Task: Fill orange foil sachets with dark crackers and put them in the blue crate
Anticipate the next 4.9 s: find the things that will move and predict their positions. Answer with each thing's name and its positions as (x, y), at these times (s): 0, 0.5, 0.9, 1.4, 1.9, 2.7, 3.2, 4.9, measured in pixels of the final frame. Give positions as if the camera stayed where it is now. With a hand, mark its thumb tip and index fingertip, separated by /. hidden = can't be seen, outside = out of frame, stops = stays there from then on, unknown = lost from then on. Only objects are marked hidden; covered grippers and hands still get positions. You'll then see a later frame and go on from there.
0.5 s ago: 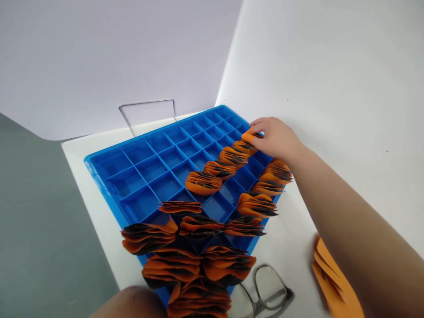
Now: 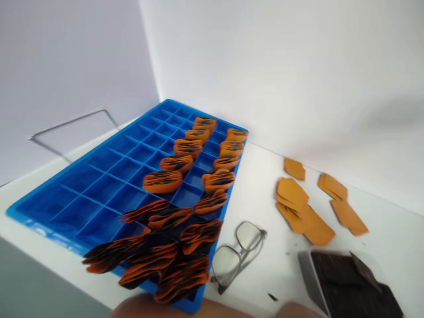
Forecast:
small bunch of orange foil sachets: (349, 218) (349, 218) (347, 210) outside outside outside hidden hidden
single empty orange foil sachet: hidden hidden hidden hidden hidden outside (295, 220) (267, 176)

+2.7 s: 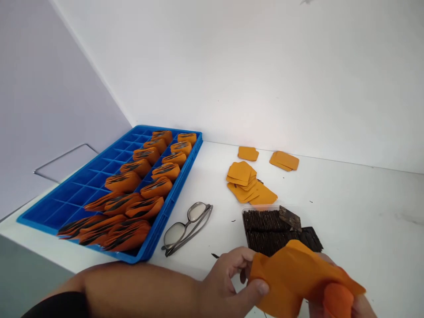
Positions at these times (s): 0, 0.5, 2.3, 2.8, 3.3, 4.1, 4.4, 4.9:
small bunch of orange foil sachets: (311, 272) hidden hidden hidden (269, 310) (258, 271) (258, 278) (254, 275)
single empty orange foil sachet: (273, 284) (242, 194) (220, 164) stops
left hand: (265, 291)/(263, 276) (235, 219)/(237, 217) outside/(284, 288) (262, 274)/(266, 251) outside/(288, 294) (264, 282)/(268, 243) (274, 310)/(272, 263) (248, 299)/(269, 243)

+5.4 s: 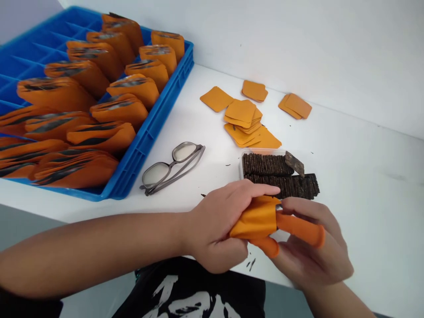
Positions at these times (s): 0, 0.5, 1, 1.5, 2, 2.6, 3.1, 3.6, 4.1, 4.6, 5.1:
small bunch of orange foil sachets: (256, 219) (256, 240) (262, 224) (254, 220) (251, 227) (250, 210) (250, 220) (246, 214) (253, 232) (248, 202) (249, 203)
dark square cracker: (294, 163) (294, 163) (294, 163) (294, 163) (294, 163) (294, 163) (294, 163) (294, 163) (300, 162) (292, 178) (281, 200)
left hand: (241, 241)/(284, 194) (262, 261)/(293, 200) (253, 227)/(272, 204) (250, 228)/(275, 204) (270, 253)/(277, 216) (250, 226)/(262, 207) (241, 227)/(266, 216) (235, 227)/(262, 208) (243, 242)/(281, 223) (240, 214)/(263, 187) (245, 215)/(257, 183)
right hand: (255, 229)/(272, 218) (272, 302)/(254, 247) (266, 265)/(255, 233) (264, 243)/(256, 228) (254, 261)/(235, 237) (251, 250)/(253, 228) (265, 248)/(257, 232) (319, 173)/(328, 157) (296, 173)/(299, 176) unknown

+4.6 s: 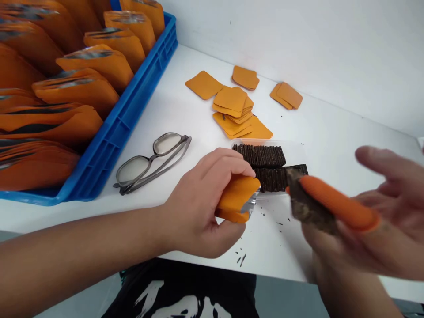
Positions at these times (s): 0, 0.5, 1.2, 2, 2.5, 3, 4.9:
small bunch of orange foil sachets: (238, 198) (239, 198) (237, 189) (247, 214) (247, 222) (246, 220) (249, 229)
dark square cracker: (284, 170) (273, 193) (273, 199) (290, 245) (290, 251) (290, 258) (295, 261)
left hand: (229, 211)/(254, 180) (235, 211)/(248, 176) (234, 206)/(247, 167) (235, 232)/(265, 202) (234, 238)/(266, 216) (229, 236)/(265, 215) (233, 247)/(273, 227)

